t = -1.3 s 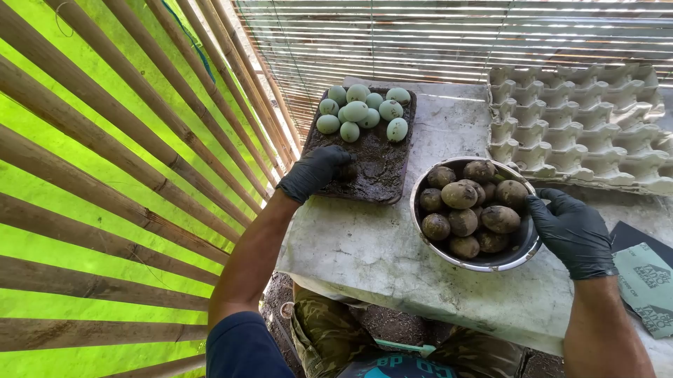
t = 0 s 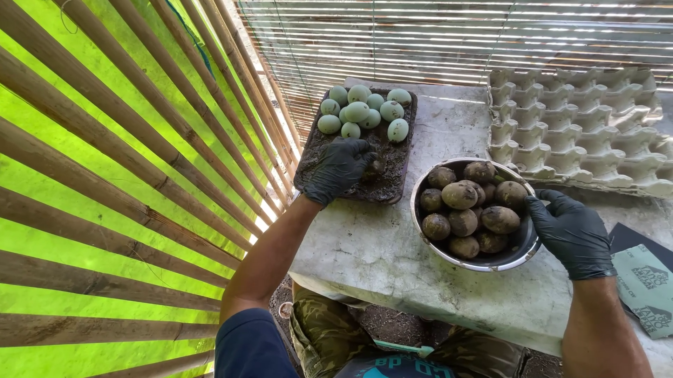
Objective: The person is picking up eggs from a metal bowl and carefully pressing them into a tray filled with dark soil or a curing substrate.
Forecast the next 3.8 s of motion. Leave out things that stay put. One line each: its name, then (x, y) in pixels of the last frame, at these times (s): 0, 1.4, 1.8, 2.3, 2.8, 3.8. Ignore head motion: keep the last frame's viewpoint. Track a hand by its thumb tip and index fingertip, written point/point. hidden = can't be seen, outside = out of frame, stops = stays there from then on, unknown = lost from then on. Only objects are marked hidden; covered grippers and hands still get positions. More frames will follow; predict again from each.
mud-coated egg: (369, 168) (354, 162) (347, 164) (339, 167) (331, 169) (364, 173)
left hand: (375, 154)/(373, 150) (358, 156)/(348, 150) (369, 158)/(357, 168) (341, 160)/(347, 161) (331, 161)/(329, 162) (366, 160)/(350, 169)
right hand: (528, 198)/(530, 193) (571, 215)/(552, 189) (558, 200)/(557, 189) (554, 198)/(554, 190) (551, 196)/(551, 189) (547, 197)/(548, 190)

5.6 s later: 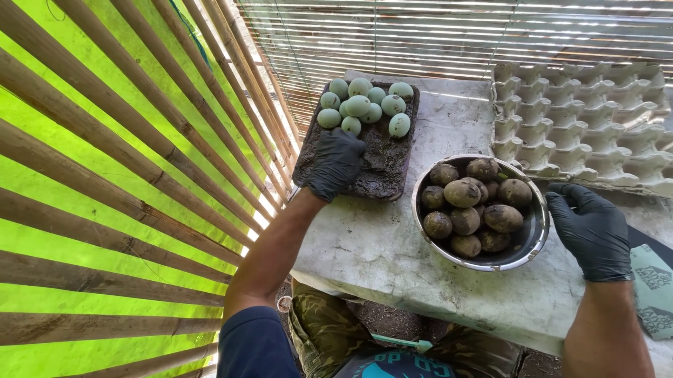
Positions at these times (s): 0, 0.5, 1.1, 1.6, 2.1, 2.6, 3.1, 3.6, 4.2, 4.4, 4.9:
mud-coated egg: (359, 166) (335, 166) (339, 169) (347, 154) (466, 161) (503, 181) stops
pale green duck egg: (357, 105) (357, 105) (357, 105) (357, 105) (357, 105) (357, 105) (357, 105) (357, 105) (366, 124) (369, 131) (377, 146)
left hand: (355, 153)/(356, 155) (340, 167)/(330, 158) (343, 171)/(343, 158) (360, 156)/(356, 147) (468, 166)/(489, 150) (496, 181)/(527, 169) (506, 179)/(539, 156) (501, 157)/(522, 133) (375, 112)/(373, 93) (375, 112)/(375, 92) (382, 154)/(388, 128)

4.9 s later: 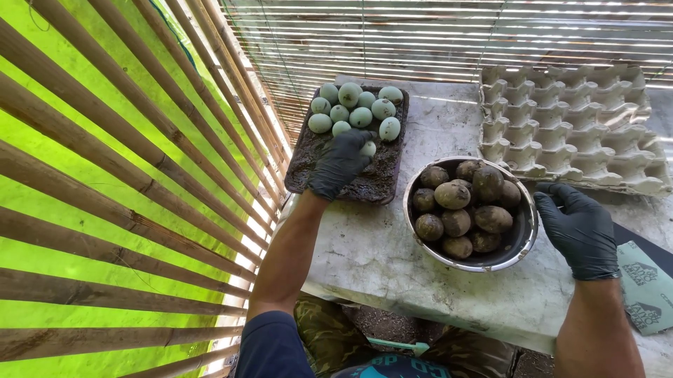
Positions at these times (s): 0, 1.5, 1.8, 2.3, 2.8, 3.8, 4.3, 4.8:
pale green duck egg: (366, 150) (367, 162) (365, 166) (363, 171) (360, 177) (358, 161) (361, 154) (352, 165)
left hand: (372, 158)/(377, 132) (384, 177)/(372, 145) (384, 178)/(386, 151) (374, 177)/(378, 162) (357, 173)/(352, 177) (352, 165)/(354, 150) (352, 154)/(356, 155) (341, 158)/(336, 159)

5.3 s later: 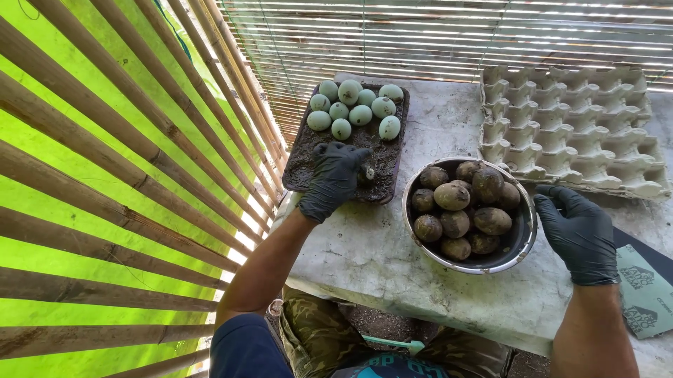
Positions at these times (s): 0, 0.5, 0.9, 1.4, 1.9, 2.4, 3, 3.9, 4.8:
pale green duck egg: (365, 172) (373, 169) (373, 168) (373, 168) (377, 169) (382, 165) (383, 166) (356, 173) (368, 165)
metal bowl of coated eggs: (469, 215) (469, 215) (470, 214) (457, 199) (453, 194) stops
left hand: (351, 169)/(371, 151) (361, 166)/(362, 168) (361, 174)/(363, 167) (363, 173)/(360, 167) (372, 174)/(366, 161) (379, 178)/(380, 155) (390, 174)/(384, 164) (352, 168)/(352, 161) (370, 158)/(358, 152)
right hand: (541, 198)/(537, 186) (538, 197)/(536, 188) (519, 219)/(512, 195) (505, 210)/(500, 191) (537, 196)/(545, 176) (551, 192)/(547, 185) (554, 191)/(550, 184) (564, 191)/(559, 185) (550, 195)/(544, 189)

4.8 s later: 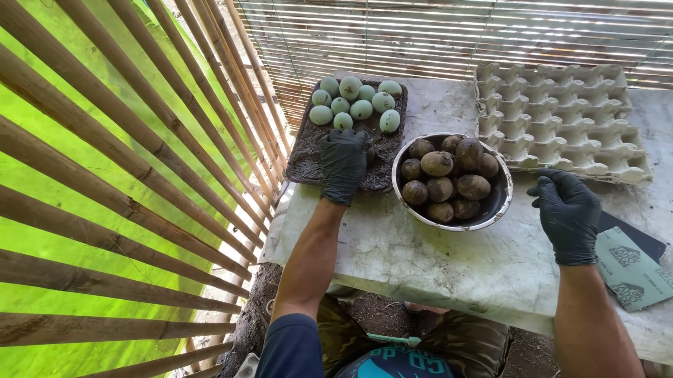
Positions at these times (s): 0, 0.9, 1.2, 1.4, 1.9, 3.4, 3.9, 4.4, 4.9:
pale green duck egg: (369, 154) (354, 158) (349, 159) (346, 160) hidden (351, 164) (363, 166) (367, 162) (373, 158)
left hand: (371, 148)/(360, 142) (374, 167)/(378, 156) (353, 163)/(352, 158) (349, 153)/(352, 144) (332, 161)/(336, 163) (340, 158)/(337, 161) (357, 161)/(365, 157) (363, 175)/(362, 162) (379, 166)/(365, 157)
right hand: (543, 178)/(537, 172) (550, 177)/(543, 172) (555, 176)/(548, 169) (556, 175)/(549, 170) (553, 176)/(546, 171) (550, 175)/(545, 168) stops

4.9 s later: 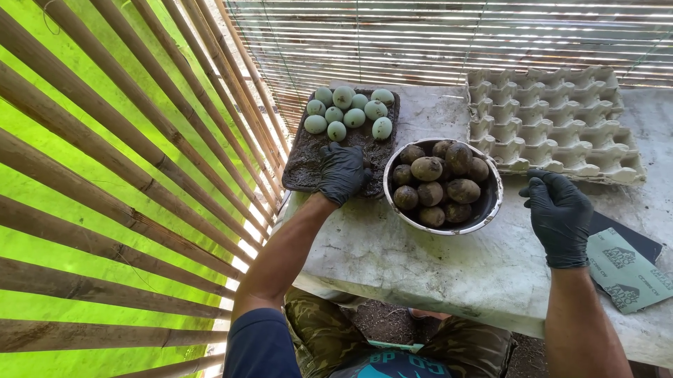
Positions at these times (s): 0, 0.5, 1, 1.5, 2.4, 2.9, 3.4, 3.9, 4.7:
pale green duck egg: (366, 164) (366, 160) (366, 163) (367, 153) (367, 159) (379, 153) (373, 152) (355, 163) hidden
left hand: (372, 172)/(358, 163) (371, 168)/(359, 159) (365, 174)/(359, 161) (370, 155)/(364, 146) (368, 162)/(362, 155) (380, 158)/(387, 141) (377, 164)/(369, 151) (349, 140)/(351, 137) (346, 180)/(357, 179)

